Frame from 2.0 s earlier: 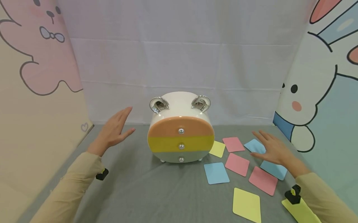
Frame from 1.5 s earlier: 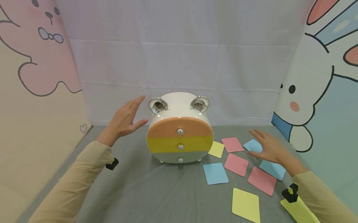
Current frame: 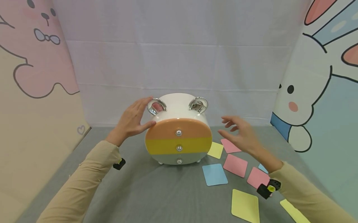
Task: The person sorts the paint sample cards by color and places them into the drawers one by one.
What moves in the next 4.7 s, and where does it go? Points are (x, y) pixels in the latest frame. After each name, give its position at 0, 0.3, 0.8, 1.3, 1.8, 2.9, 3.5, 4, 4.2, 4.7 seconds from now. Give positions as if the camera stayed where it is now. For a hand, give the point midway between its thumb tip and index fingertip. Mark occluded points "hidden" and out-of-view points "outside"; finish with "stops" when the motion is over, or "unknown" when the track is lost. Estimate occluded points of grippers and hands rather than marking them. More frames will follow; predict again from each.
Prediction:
orange drawer with silver knob: (178, 129) (178, 129) (178, 129) (178, 129) (178, 129) (179, 136) (179, 144) (179, 149) stops
right hand: (219, 125) (205, 129) (186, 133) (178, 134) (177, 133) (178, 143) (178, 153) (177, 157) (177, 158) (182, 158)

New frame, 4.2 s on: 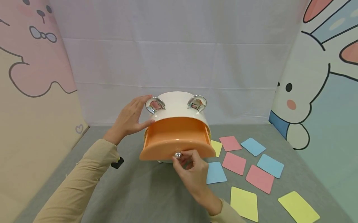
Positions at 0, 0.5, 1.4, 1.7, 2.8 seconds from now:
right hand: (176, 157) (181, 156) (238, 166) (241, 180) (247, 205)

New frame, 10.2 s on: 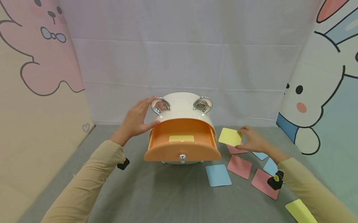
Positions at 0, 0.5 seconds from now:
yellow paint sample card: (230, 137) (236, 125)
right hand: (235, 140) (243, 129)

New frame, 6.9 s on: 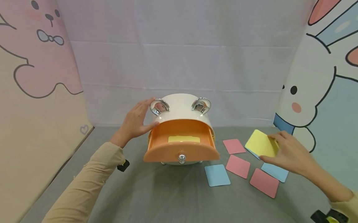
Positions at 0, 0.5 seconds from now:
yellow paint sample card: (262, 145) (218, 126)
right hand: (263, 149) (219, 129)

